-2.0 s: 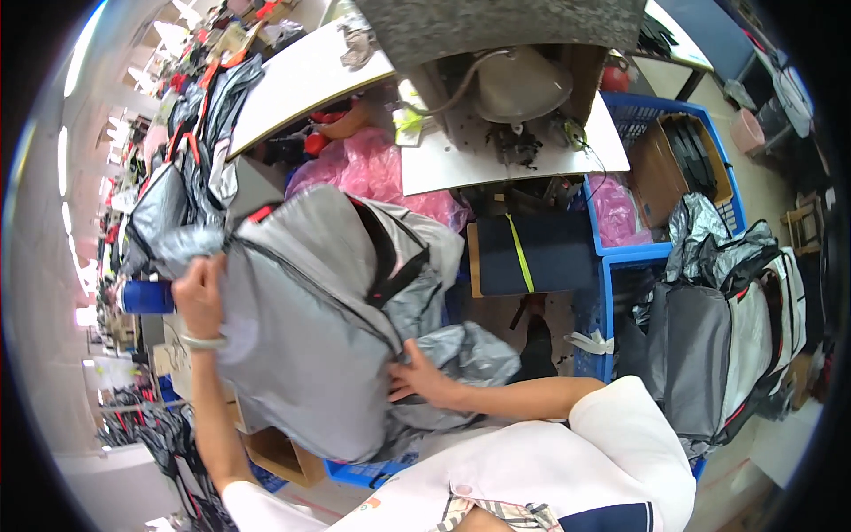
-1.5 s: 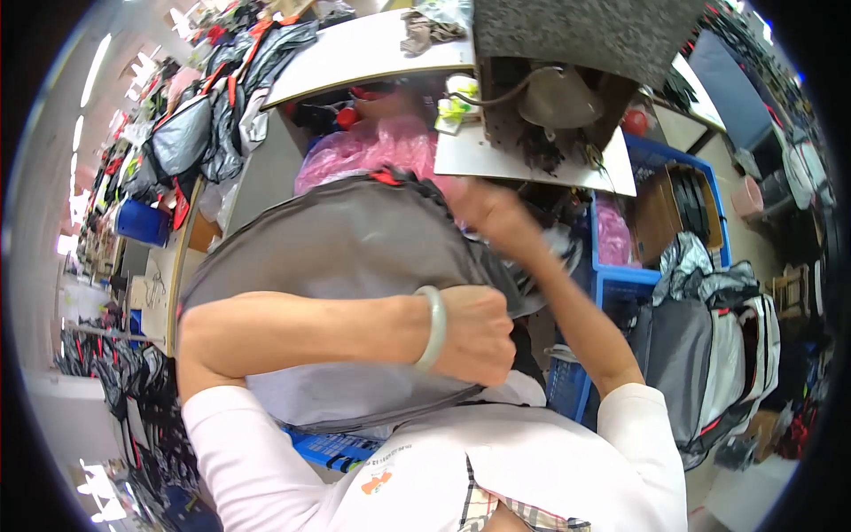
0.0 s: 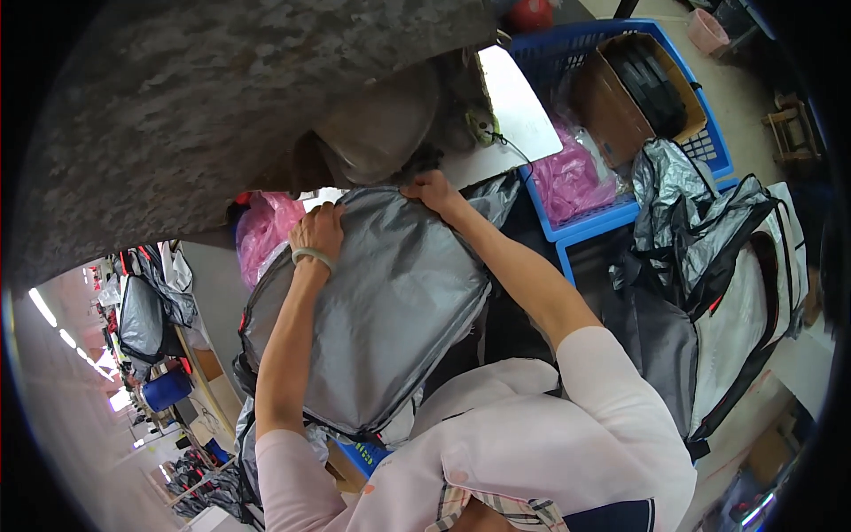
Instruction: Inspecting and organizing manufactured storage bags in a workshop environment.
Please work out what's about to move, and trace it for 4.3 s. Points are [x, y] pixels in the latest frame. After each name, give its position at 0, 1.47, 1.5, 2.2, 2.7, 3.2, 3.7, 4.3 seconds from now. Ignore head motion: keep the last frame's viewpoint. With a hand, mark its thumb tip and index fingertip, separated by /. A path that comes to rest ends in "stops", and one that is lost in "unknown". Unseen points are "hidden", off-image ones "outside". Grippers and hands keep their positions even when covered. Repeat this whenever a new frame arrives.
gray backpack with silver lining, black mesh and pink trim: [379, 313] [404, 307] [399, 308] [409, 348] [417, 282] [423, 269] [429, 261] [438, 257]
left hand: [340, 208]/[331, 212] [340, 256]/[323, 238] [320, 281]/[300, 264] [356, 325]/[326, 312] [374, 222]/[360, 216] [369, 188]/[356, 186] [381, 183]/[368, 179] [396, 178]/[380, 177]
right hand: [405, 190]/[413, 196] [464, 207]/[464, 214] [472, 214]/[473, 220] [385, 279]/[393, 273] [410, 201]/[432, 202] [407, 174]/[431, 174] [416, 173]/[439, 171] [429, 174]/[449, 172]

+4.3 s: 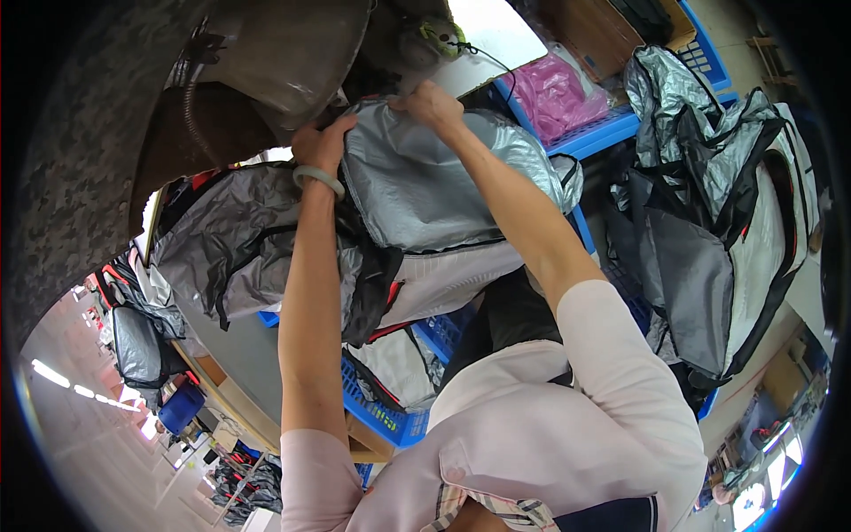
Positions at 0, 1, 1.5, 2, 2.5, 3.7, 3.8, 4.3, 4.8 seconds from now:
gray backpack with silver lining, black mesh and pink trim: [419, 199] [412, 205] [444, 280] outside hidden [673, 243] stops
gray and white backpack with silver lining and red trim: [395, 368] [395, 368] [395, 368] [395, 368] [395, 368] [395, 368] [395, 368] [389, 376] [353, 511]
left hand: [351, 118]/[333, 123] [356, 118]/[339, 123] [373, 375]/[364, 362] [381, 405]/[386, 392] [635, 489]/[659, 474] [473, 401]/[479, 397] [458, 388]/[464, 385] [425, 385]/[433, 386] [332, 493]/[347, 498]
right hand: [390, 106]/[414, 101] [396, 105]/[415, 104] [384, 214]/[402, 215] outside unknown

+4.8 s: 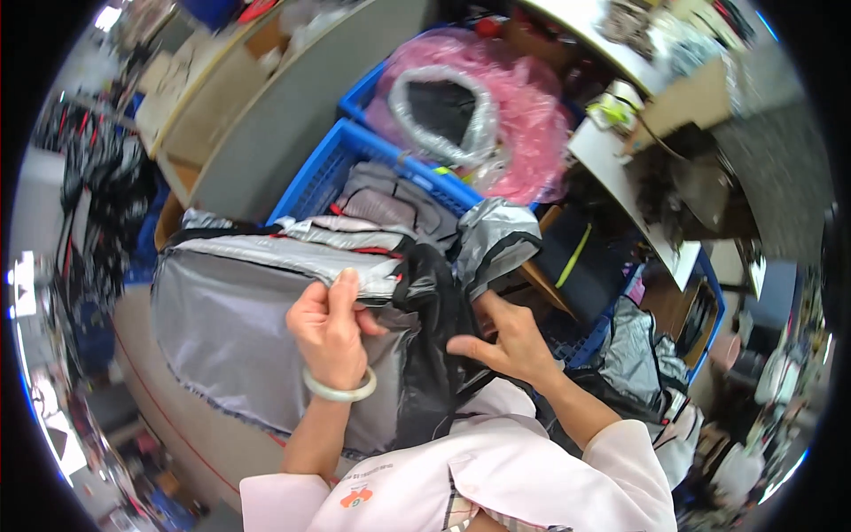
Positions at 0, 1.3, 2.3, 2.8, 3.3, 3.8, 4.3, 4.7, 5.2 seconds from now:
gray and white backpack with silver lining and red trim: [312, 332] [569, 222] [576, 205] [591, 211] [607, 239] [597, 228] [601, 204] [599, 200] [606, 253]
left hand: [346, 273]/[354, 308] [631, 187]/[615, 169] [654, 166]/[642, 150] [656, 171]/[645, 156] [605, 157]/[609, 136] [598, 131]/[601, 115] [636, 117]/[634, 107] [643, 114]/[639, 101] [642, 183]/[640, 176]
right hand: [458, 340]/[476, 311] [624, 258]/[623, 256] [628, 207]/[625, 210] [638, 217]/[633, 220] [644, 242]/[653, 242] [636, 236]/[632, 240] [644, 210]/[642, 209] [644, 202]/[642, 203] [624, 282]/[617, 285]

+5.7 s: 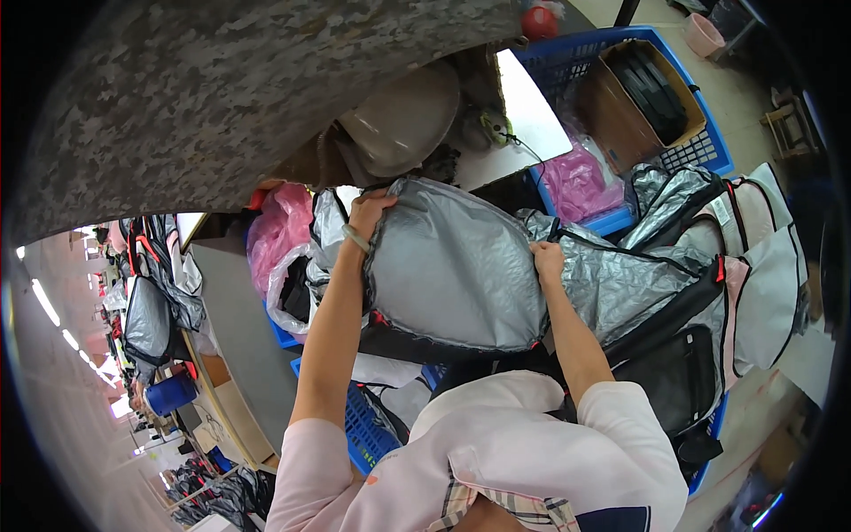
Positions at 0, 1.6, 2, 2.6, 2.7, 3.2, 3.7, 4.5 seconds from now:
gray and white backpack with silver lining and red trim: [452, 270] hidden [312, 446] [411, 396] [405, 387] [417, 353] [398, 356] [395, 301]
left hand: [394, 199]/[394, 192] [172, 469]/[171, 462] [389, 528]/[367, 528] [395, 376]/[377, 358] [338, 350]/[318, 326] [335, 311]/[326, 315] [323, 282]/[311, 286] [330, 222]/[316, 230]
right hand: [533, 244]/[536, 249] [327, 457]/[332, 448] [296, 406]/[293, 385] [428, 355]/[444, 351] [418, 351]/[431, 351] [441, 295]/[450, 292] [443, 253]/[453, 258] [423, 189]/[432, 192]

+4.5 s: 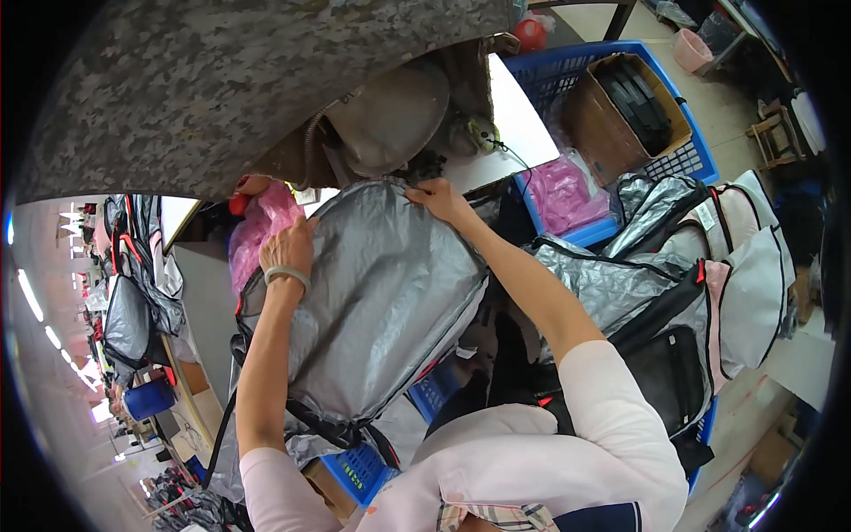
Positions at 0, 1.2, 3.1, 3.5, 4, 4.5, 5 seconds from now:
gray and white backpack with silver lining and red trim: [379, 306] [386, 292] [388, 295] [405, 284] [407, 326] [394, 317] [423, 316]
left hand: [315, 223]/[300, 231] [332, 202]/[315, 210] [329, 207]/[315, 210] [358, 199]/[340, 204] [345, 260]/[331, 269] [327, 271]/[315, 285] [340, 283]/[326, 287]
right hand: [410, 193]/[419, 197] [428, 187]/[434, 192] [430, 193]/[434, 200] [456, 196]/[462, 205] [449, 226]/[450, 217] [412, 241]/[406, 231] [409, 243]/[422, 237]

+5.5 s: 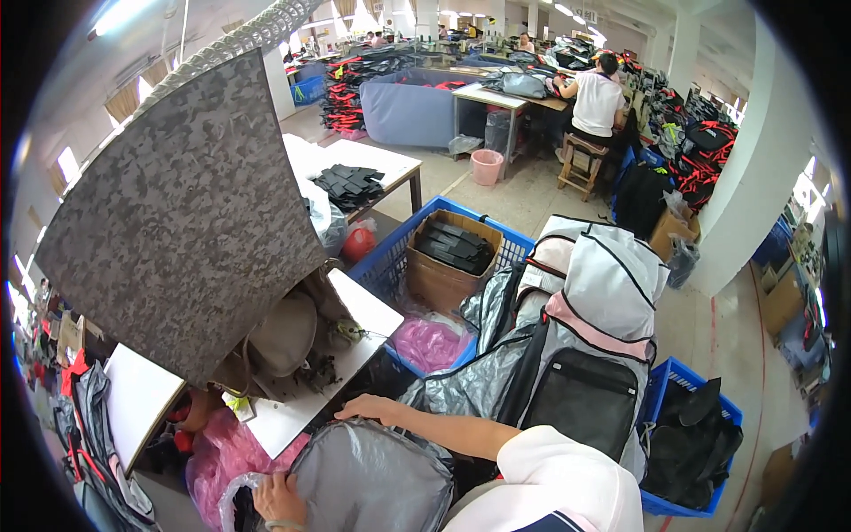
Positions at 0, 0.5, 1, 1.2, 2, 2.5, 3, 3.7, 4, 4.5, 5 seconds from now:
gray and white backpack with silver lining and red trim: [368, 481] [374, 503] [345, 485] [360, 477] [357, 441] [355, 433] [364, 435] [366, 440] [374, 452] outside [737, 327]
left hand: [289, 482]/[283, 487] outside [254, 472]/[245, 475] [286, 452]/[278, 456] [295, 403]/[284, 400] [296, 392]/[286, 383] [304, 389]/[295, 383] [307, 384]/[299, 388] [298, 419]/[289, 423] unknown
right hand: [344, 420]/[344, 422] [324, 446]/[342, 445] [398, 401]/[402, 401] [358, 411]/[355, 392] [327, 384]/[337, 387] [329, 376]/[336, 380] [337, 376]/[346, 382] [342, 378]/[355, 383] [337, 401]/[346, 404] [293, 513]/[309, 474] unknown

